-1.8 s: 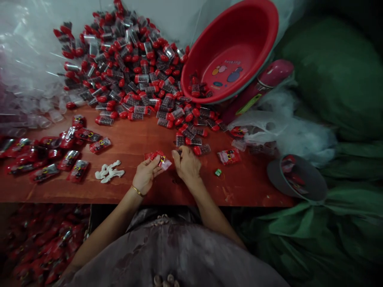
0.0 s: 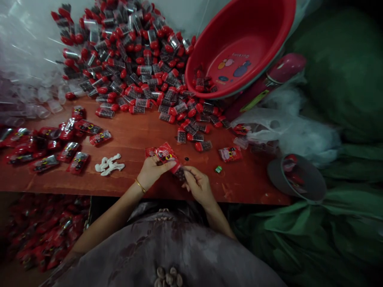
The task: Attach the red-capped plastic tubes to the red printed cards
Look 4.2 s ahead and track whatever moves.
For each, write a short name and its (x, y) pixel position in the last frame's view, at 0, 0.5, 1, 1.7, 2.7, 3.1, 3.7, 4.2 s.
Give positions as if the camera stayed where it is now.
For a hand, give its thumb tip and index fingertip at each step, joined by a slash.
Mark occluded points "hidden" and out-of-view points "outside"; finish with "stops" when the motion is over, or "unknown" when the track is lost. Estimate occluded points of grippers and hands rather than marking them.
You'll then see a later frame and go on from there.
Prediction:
red printed card sleeve: (168, 157) (170, 148) (172, 145) (172, 145) (146, 148) (125, 143) (94, 135) (94, 135)
red-capped plastic tube: (179, 171) (175, 162) (177, 161) (177, 159) (146, 150) hidden hidden hidden
red printed card sleeve: (151, 152) (151, 152) (151, 152) (151, 152) (151, 152) (154, 151) (170, 152) (179, 148)
right hand: (185, 172)/(179, 170) (182, 165)/(177, 164) (183, 163)/(177, 161) (184, 163)/(178, 160) (166, 156)/(167, 157) (159, 149)/(158, 150) (175, 152)/(173, 157) (189, 149)/(182, 151)

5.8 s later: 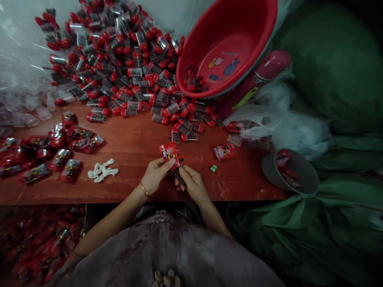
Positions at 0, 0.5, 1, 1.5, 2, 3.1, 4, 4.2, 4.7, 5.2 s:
red printed card sleeve: (170, 154) (174, 151) (177, 149) (177, 146) (163, 146) (166, 153) (186, 154) (196, 155) (224, 176) (204, 183)
red-capped plastic tube: (177, 167) (178, 169) (181, 168) (181, 164) (186, 170) (182, 165) (193, 171) (203, 172) (229, 186) (205, 183)
left hand: (177, 161)/(177, 165) (179, 164)/(180, 169) (179, 162)/(182, 166) (175, 159)/(180, 163) (167, 145)/(164, 150) (177, 159)/(172, 160) (198, 166)/(193, 166) (205, 165)/(199, 171) (235, 178)/(226, 180) (223, 188)/(217, 182)
right hand: (179, 168)/(176, 176) (181, 166)/(177, 172) (185, 163)/(180, 168) (184, 163)/(179, 166) (192, 166)/(183, 173) (179, 168)/(182, 154) (194, 173)/(187, 171) (203, 176)/(195, 174) (223, 188)/(218, 187) (204, 183)/(209, 185)

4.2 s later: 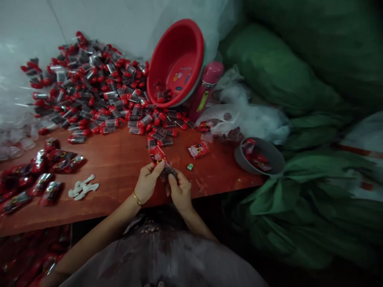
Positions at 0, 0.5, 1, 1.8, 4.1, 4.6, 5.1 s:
red printed card sleeve: (158, 156) (178, 168) (167, 179) (155, 177) hidden hidden hidden
red-capped plastic tube: (168, 170) (187, 178) (170, 179) (156, 177) hidden hidden hidden
left hand: (166, 164)/(167, 170) (190, 169)/(190, 174) (182, 180)/(182, 178) (154, 177)/(156, 172) unknown
right hand: (170, 174)/(166, 174) (186, 182)/(186, 182) (175, 181)/(181, 183) (154, 175)/(150, 173) (222, 134)/(217, 131) (221, 118)/(217, 116) (204, 119)/(203, 122)

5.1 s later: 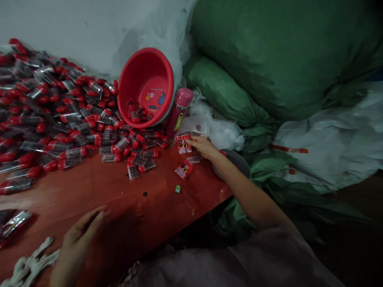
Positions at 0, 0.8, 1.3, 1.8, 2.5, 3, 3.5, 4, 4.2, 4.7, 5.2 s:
red printed card sleeve: (184, 143) (147, 194) (137, 203) (106, 206) (89, 212) (96, 202) (93, 204) (85, 206) (91, 204) (96, 204) (95, 205)
red-capped plastic tube: (133, 170) (133, 170) (133, 170) (133, 170) (133, 170) (133, 170) (133, 170) (133, 170) (133, 170) (133, 170) (134, 181)
left hand: (108, 213)/(109, 207) (146, 200)/(147, 201) (134, 216)/(130, 225) (110, 213)/(112, 211) (88, 216)/(99, 216) (88, 216)/(91, 222) (86, 215)/(91, 217) (84, 206)/(91, 206) (92, 205)/(98, 203) (99, 199)/(103, 197) (98, 195)/(102, 195)
right hand: (183, 141)/(182, 143) (152, 195)/(152, 192) (148, 181)/(148, 182) (132, 195)/(132, 191) (94, 207)/(101, 215) (101, 203)/(109, 196) (99, 206)/(98, 205) (96, 210)/(96, 197) (102, 203)/(102, 208) (111, 192)/(112, 201) (132, 188)/(135, 179)

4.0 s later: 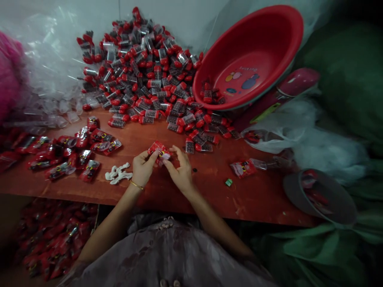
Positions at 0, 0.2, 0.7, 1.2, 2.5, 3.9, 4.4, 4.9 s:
red printed card sleeve: (159, 152) (163, 153) (166, 155) (166, 155) (165, 159) (182, 167) (184, 165) (172, 165)
red-capped plastic tube: (190, 145) (190, 145) (190, 145) (187, 154) (189, 163) (198, 170) (198, 169) (188, 168)
crumpled white strip: (119, 174) (119, 174) (119, 174) (119, 174) (119, 174) (121, 171) (118, 169) (127, 167)
left hand: (161, 152)/(161, 155) (165, 154)/(166, 155) (173, 152)/(170, 153) (172, 148)/(170, 151) (174, 153)/(170, 158) (128, 169)/(124, 170) (122, 169)/(114, 174) (176, 170)/(174, 171)
right hand: (165, 159)/(166, 150) (170, 156)/(166, 160) (178, 152)/(174, 159) (187, 158)/(191, 153) (192, 167)/(189, 165) (185, 172)/(189, 174) (186, 171)/(191, 172) (176, 173)/(182, 170)

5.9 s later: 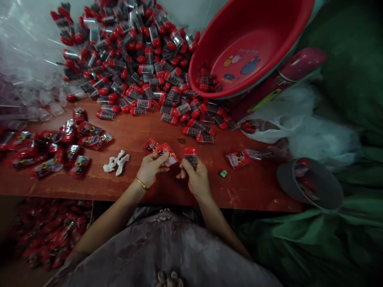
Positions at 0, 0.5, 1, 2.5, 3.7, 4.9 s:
red printed card sleeve: (167, 155) (172, 157) (174, 161) (168, 157) hidden hidden
red-capped plastic tube: (190, 157) (186, 173) (185, 181) (175, 165) hidden hidden
red-capped plastic tube: (191, 132) (191, 132) (191, 132) (191, 132) (187, 130) (188, 142)
left hand: (172, 152)/(168, 156) (174, 154)/(171, 162) (176, 160)/(174, 165) (178, 161)/(179, 162) (76, 134)/(94, 137) (164, 149)/(163, 148)
right hand: (185, 160)/(185, 163) (187, 174)/(183, 176) (187, 174)/(186, 184) (183, 163)/(180, 170) (181, 138)/(184, 129) (168, 147)/(166, 157)

